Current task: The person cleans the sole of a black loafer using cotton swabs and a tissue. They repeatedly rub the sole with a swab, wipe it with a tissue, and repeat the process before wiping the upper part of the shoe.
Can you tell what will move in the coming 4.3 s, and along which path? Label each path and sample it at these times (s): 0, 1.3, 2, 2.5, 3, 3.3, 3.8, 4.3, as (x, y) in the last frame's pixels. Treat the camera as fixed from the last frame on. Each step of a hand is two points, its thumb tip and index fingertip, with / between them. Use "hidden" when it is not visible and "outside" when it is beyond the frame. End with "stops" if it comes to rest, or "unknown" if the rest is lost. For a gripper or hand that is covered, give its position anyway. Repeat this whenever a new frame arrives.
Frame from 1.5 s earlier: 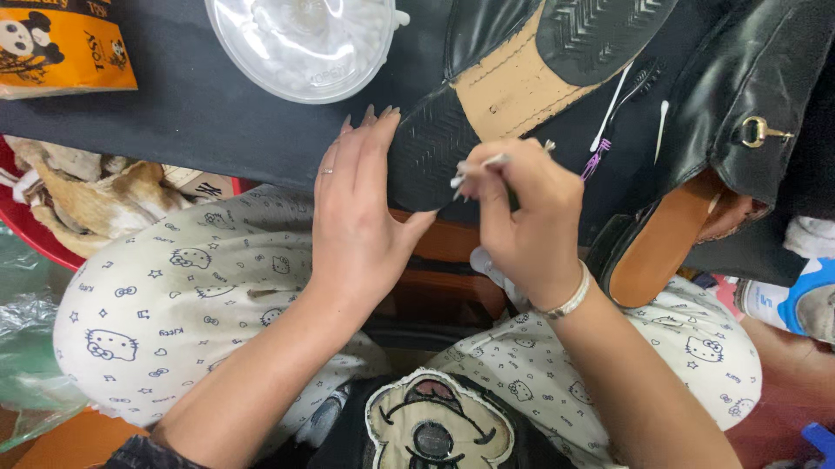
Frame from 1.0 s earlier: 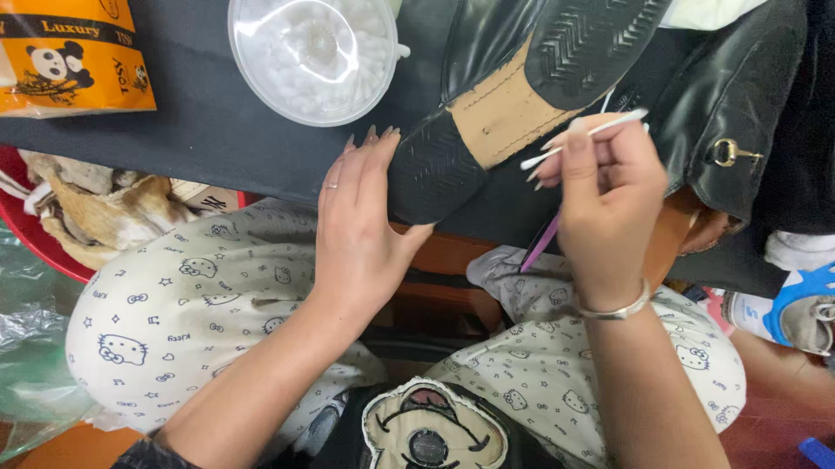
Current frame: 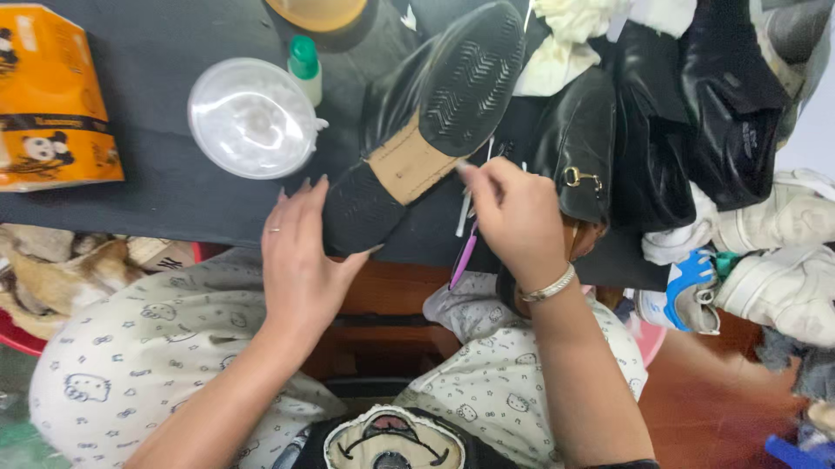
black loafer with gold buckle: (420, 141) (461, 125) (441, 120) (434, 129) stops
white cotton swab: (465, 211) hidden (475, 183) stops
white tissue: hidden (453, 246) (393, 185) (430, 208) (395, 201) (387, 192) (461, 186) (420, 192)
left hand: (369, 248)/(323, 182) (416, 269)/(400, 241) (388, 242)/(320, 172) (388, 232)/(323, 172) (384, 234)/(325, 165) (385, 235)/(328, 165) (384, 228)/(327, 161) (385, 230)/(335, 163)
right hand: (466, 168)/(478, 186) (473, 237)/(456, 225) (443, 232)/(414, 208) (462, 209)/(451, 199) (414, 215)/(384, 199) (412, 215)/(383, 190) (465, 197)/(458, 184) (411, 192)/(410, 176)

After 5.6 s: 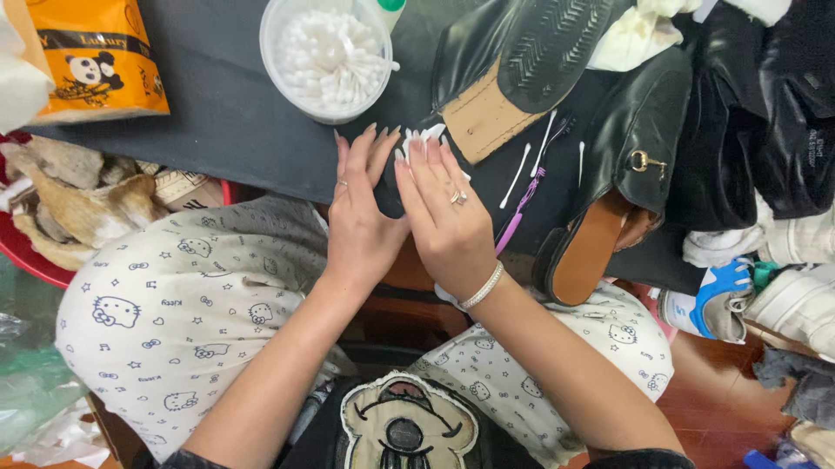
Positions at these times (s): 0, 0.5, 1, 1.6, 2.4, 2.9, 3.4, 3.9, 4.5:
black loafer with gold buckle: (493, 102) (499, 100) (500, 109) (482, 153) (482, 132) (480, 126) (478, 120) (481, 139) (475, 143)
white tissue: (423, 138) (470, 156) (637, 165) (526, 135) (471, 143) (477, 153) (479, 141) (560, 132) (524, 84)
left hand: (423, 199)/(370, 130) (427, 210)/(386, 146) (432, 213)/(394, 132) (471, 231)/(446, 119) (455, 235)/(441, 93) (447, 238)/(439, 96) (449, 240)/(436, 94) (456, 244)/(434, 92) (449, 237)/(436, 90)
right hand: (415, 191)/(406, 154) (475, 189)/(485, 132) (651, 178)/(672, 156) (554, 145)/(559, 133) (496, 139)/(482, 125) (511, 148)/(492, 142) (503, 138)/(487, 132) (579, 122)/(561, 115) (539, 88)/(556, 59)

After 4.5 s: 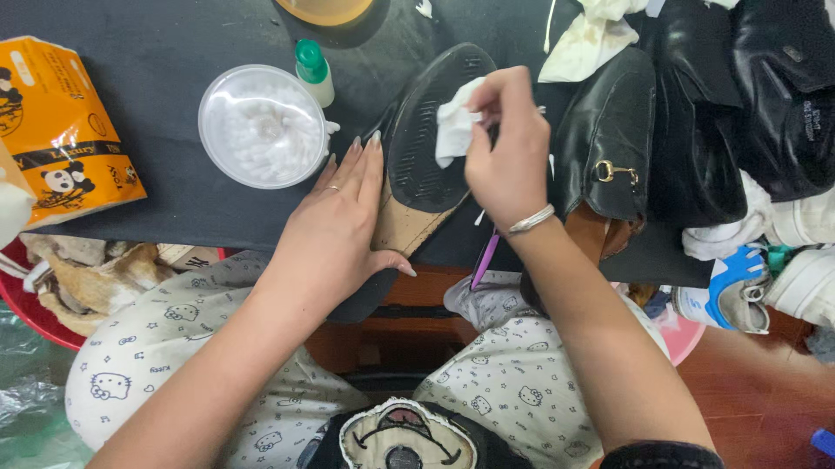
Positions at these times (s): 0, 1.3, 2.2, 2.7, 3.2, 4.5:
black loafer with gold buckle: (417, 185) (431, 196) (426, 195) (426, 203) (425, 206) (424, 239)
white tissue: (458, 121) (527, 109) (472, 164) (462, 183) (466, 184) (453, 238)
left hand: (407, 278)/(369, 141) (413, 275)/(375, 143) (411, 276)/(371, 141) (412, 264)/(371, 150) (401, 263)/(371, 151) (394, 213)/(351, 163)
right hand: (476, 121)/(483, 94) (539, 106)/(568, 98) (487, 162)/(486, 157) (464, 183)/(467, 182) (467, 185)/(473, 188) (455, 228)/(439, 232)

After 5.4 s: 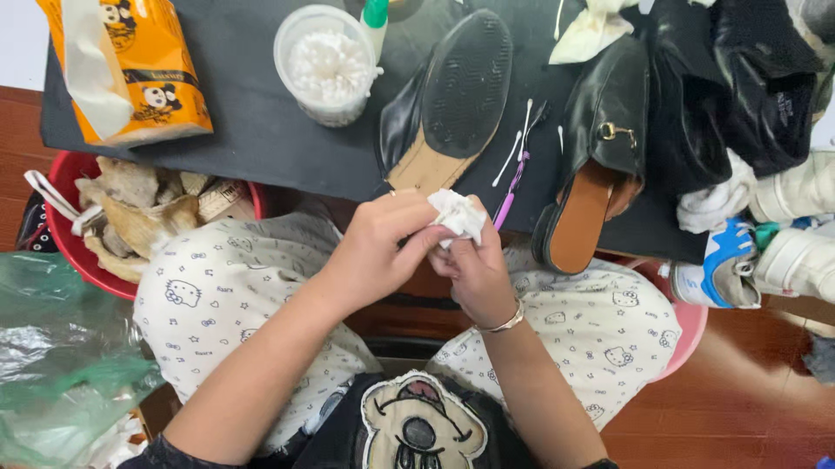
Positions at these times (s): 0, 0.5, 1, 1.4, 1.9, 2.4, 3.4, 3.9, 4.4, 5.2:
black loafer with gold buckle: (437, 141) (437, 141) (437, 141) (437, 141) (432, 155) (430, 170) (407, 144) stops
white tissue: (457, 216) (522, 162) (554, 53) stops
white tissue: (94, 72) (94, 72) (42, 16) (465, 207) (486, 99) (507, 143) (529, 135) (475, 149) (475, 133) (467, 131)
left hand: (442, 230)/(439, 225) (429, 232)/(411, 188) (120, 84)/(113, 98) (455, 291)/(460, 239) (392, 253)/(387, 173) (378, 247)/(373, 149) (305, 201)/(313, 120) (294, 194)/(312, 114) (296, 193)/(314, 115) (314, 196)/(315, 113)
right hand: (454, 237)/(450, 209) (530, 169)/(518, 161) (524, 191)/(508, 160) (486, 218)/(474, 195) (504, 119)/(480, 73) (527, 177)/(495, 128) (522, 152)/(535, 146) (483, 169)/(475, 145) (465, 164)/(469, 148) (470, 167)/(466, 158)

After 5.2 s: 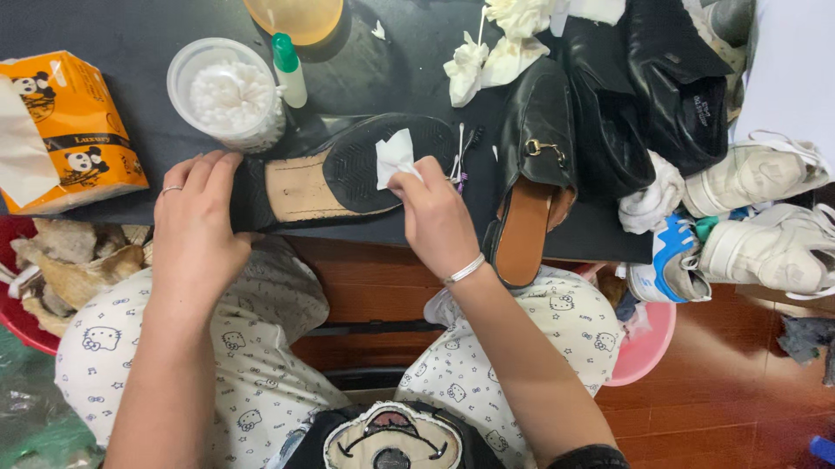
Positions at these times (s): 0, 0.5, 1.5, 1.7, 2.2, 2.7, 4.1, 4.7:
black loafer with gold buckle: (329, 176) (330, 176) (325, 179) (327, 181) (328, 181) (329, 178) (361, 186) (351, 185)
white tissue: (395, 158) (440, 142) (442, 148) (443, 150) (440, 151) (464, 155) (421, 130) (416, 141)
left hand: (249, 239)/(237, 158) (251, 238)/(236, 159) (240, 240)/(237, 163) (233, 236)/(241, 165) (232, 238)/(241, 163) (239, 237)/(240, 163) (301, 258)/(283, 184) (296, 259)/(261, 175)
right hand: (401, 193)/(394, 185) (440, 166)/(438, 160) (428, 162)/(436, 156) (428, 168)/(434, 162) (428, 164)/(437, 162) (455, 170)/(464, 159) (422, 196)/(406, 144) (426, 207)/(402, 157)

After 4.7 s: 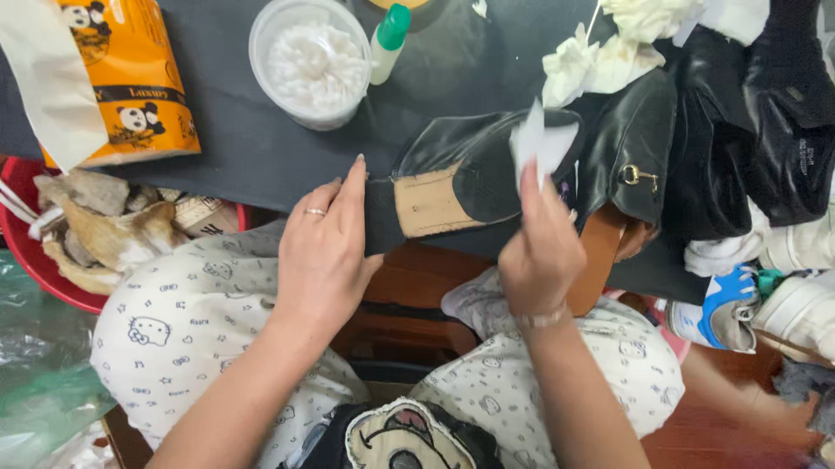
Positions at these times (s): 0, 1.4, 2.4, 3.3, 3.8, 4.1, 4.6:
black loafer with gold buckle: (457, 182) (488, 190) (474, 195) (479, 196) (483, 192) (477, 188) (465, 200)
white tissue: (540, 143) (549, 227) (529, 229) (510, 249) (623, 172) (578, 80) (523, 80)
left hand: (371, 250)/(360, 157) (426, 277)/(385, 194) (396, 272)/(459, 282) (428, 198)/(438, 135) (430, 210)/(430, 114) (432, 203)/(435, 126) (453, 196)/(436, 123)
right hand: (529, 218)/(523, 161) (550, 273)/(590, 228) (514, 231)/(544, 190) (503, 231)/(537, 186) (599, 149)/(572, 132) (566, 60)/(560, 44) (529, 73)/(550, 41)

